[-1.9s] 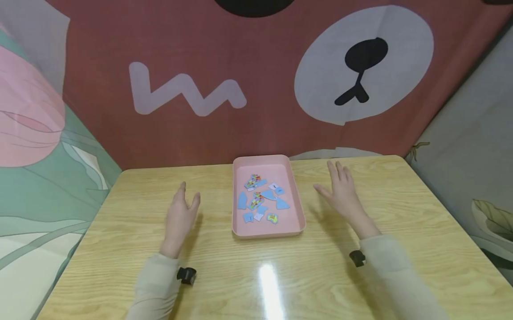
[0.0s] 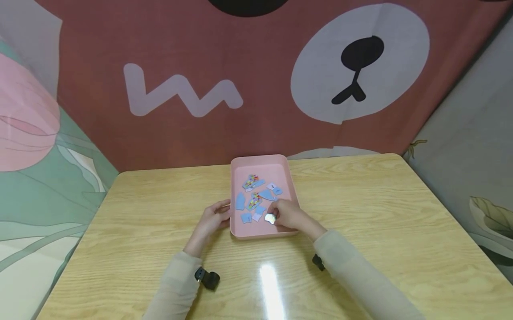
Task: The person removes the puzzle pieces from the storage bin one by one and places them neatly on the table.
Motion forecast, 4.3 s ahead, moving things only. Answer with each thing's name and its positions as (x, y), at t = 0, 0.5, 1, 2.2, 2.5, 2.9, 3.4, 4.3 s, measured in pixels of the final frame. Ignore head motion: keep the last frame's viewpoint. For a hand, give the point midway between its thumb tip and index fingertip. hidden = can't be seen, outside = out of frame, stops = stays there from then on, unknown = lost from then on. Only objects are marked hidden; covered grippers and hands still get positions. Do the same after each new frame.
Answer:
small yellow-green patterned puzzle piece: (270, 219) (271, 218) (270, 217) (302, 175) (307, 177) (309, 179) stops
right hand: (274, 221) (275, 220) (275, 218) (308, 175) (313, 176) (314, 178) (315, 178) (319, 177)

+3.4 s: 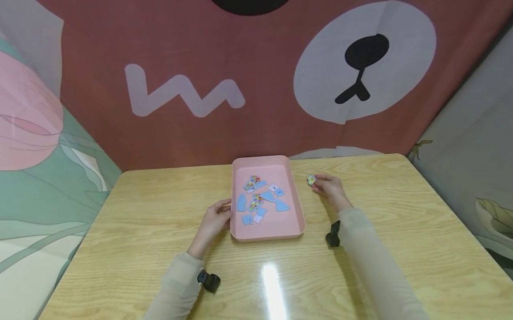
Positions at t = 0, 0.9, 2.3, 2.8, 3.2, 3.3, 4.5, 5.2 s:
blue triangular puzzle piece: (282, 205) (282, 205) (282, 205) (279, 206) (279, 206) (280, 206) (280, 194) (304, 174)
right hand: (317, 179) (321, 178) (281, 200) (285, 202) (282, 207) (282, 207) (283, 190) (310, 171)

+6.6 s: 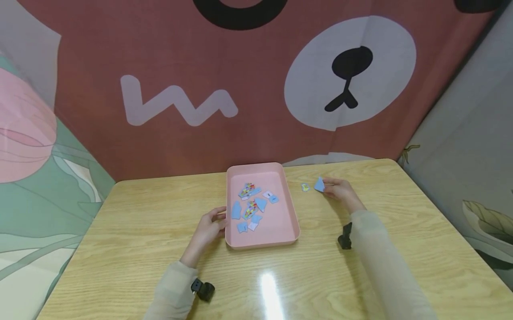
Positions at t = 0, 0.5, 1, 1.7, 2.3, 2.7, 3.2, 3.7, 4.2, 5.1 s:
blue and white oblong puzzle piece: (254, 222) (254, 222) (254, 222) (254, 222) (254, 222) (254, 222) (254, 225) (254, 225) (255, 224) (269, 194)
right hand: (326, 184) (329, 184) (321, 180) (275, 196) (263, 215) (263, 218) (259, 222) (259, 225) (261, 224) (276, 195)

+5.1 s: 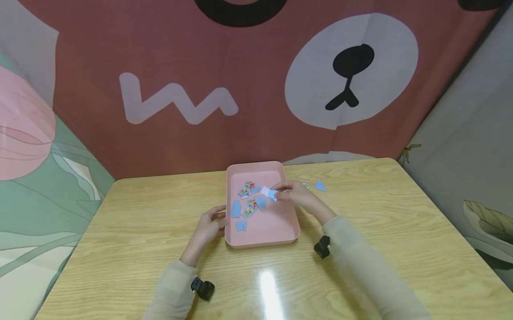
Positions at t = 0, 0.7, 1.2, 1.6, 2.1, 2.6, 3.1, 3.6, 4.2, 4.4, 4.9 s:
blue and white oblong puzzle piece: (269, 193) (303, 178) (318, 178) (327, 180) (335, 183) (337, 185) stops
right hand: (276, 194) (308, 181) (325, 181) (334, 182) (342, 183) (344, 186) (345, 186) (347, 186) (311, 181) (294, 182) (274, 193)

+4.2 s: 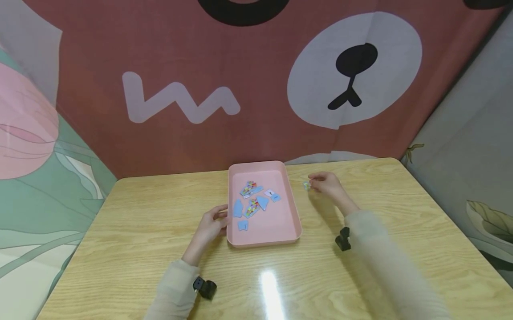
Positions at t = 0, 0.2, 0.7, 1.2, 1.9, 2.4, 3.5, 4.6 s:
blue wedge-shaped puzzle piece: (263, 203) (263, 203) (263, 203) (263, 203) (263, 202) (263, 202) (262, 203) (284, 177)
right hand: (313, 180) (296, 182) (276, 193) (270, 198) (267, 201) (265, 204) (266, 202) (290, 173)

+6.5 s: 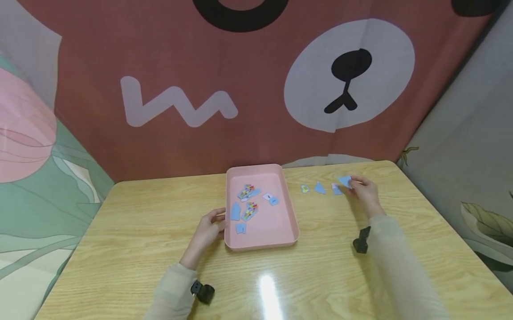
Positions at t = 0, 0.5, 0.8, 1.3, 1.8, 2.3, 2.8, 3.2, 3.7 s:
right hand: (352, 180) (356, 185) (355, 187) (351, 186) (358, 187) (354, 186) (307, 182) (279, 195) (260, 211)

